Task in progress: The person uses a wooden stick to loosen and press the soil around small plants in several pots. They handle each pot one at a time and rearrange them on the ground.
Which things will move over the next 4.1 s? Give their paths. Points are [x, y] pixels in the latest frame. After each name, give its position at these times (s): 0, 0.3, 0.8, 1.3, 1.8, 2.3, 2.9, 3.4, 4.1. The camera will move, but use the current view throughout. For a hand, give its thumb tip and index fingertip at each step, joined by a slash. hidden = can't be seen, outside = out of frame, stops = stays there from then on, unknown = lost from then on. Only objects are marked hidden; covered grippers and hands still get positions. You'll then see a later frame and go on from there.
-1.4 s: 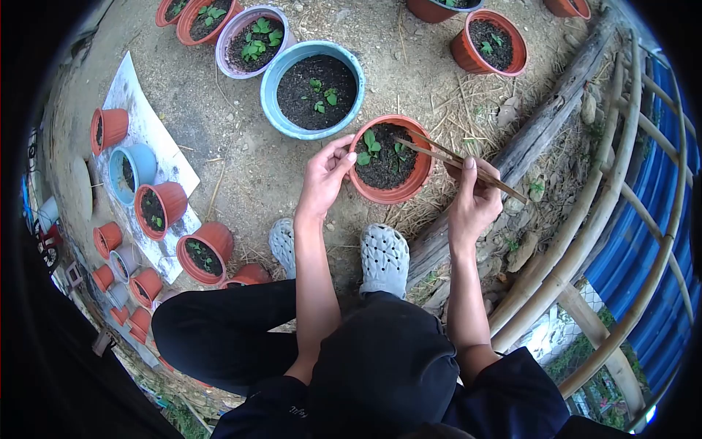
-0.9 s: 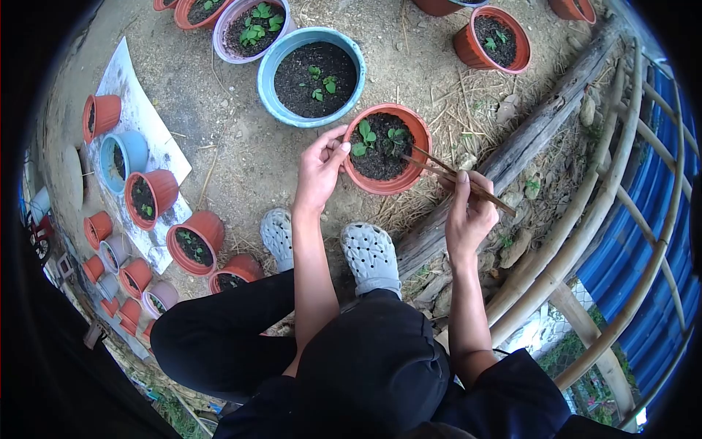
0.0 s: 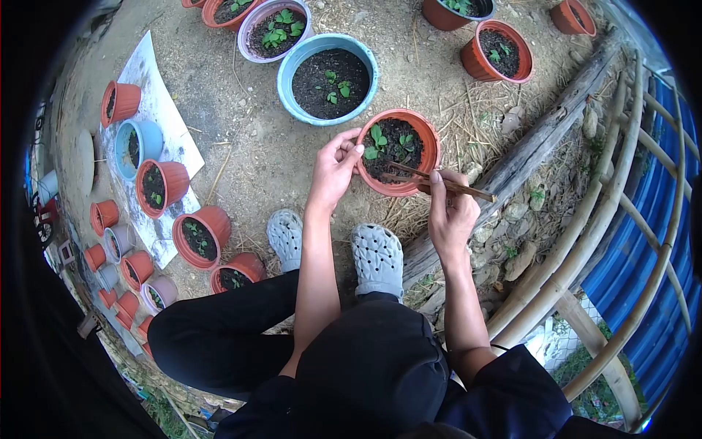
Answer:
wooden stick tongs: [441, 183] [437, 162] [441, 147] [320, 59] [335, 64] [339, 74] [345, 56] [351, 57] [351, 60]
orange plastic pot with seedlings: [397, 153] [400, 153] [382, 151] stops
left hand: [362, 147]/[362, 132] [368, 149]/[368, 132] [340, 133]/[343, 131] [310, 115]/[312, 123] [311, 115]/[311, 121] [312, 116]/[311, 122] [309, 113]/[305, 117] stops
right hand: [437, 176]/[439, 172] [439, 157]/[439, 153] [443, 134]/[444, 132] [317, 52]/[321, 52] [333, 57]/[336, 56] [333, 72]/[335, 71] [337, 59]/[339, 55] [343, 56]/[350, 54] [345, 62]/[347, 58]

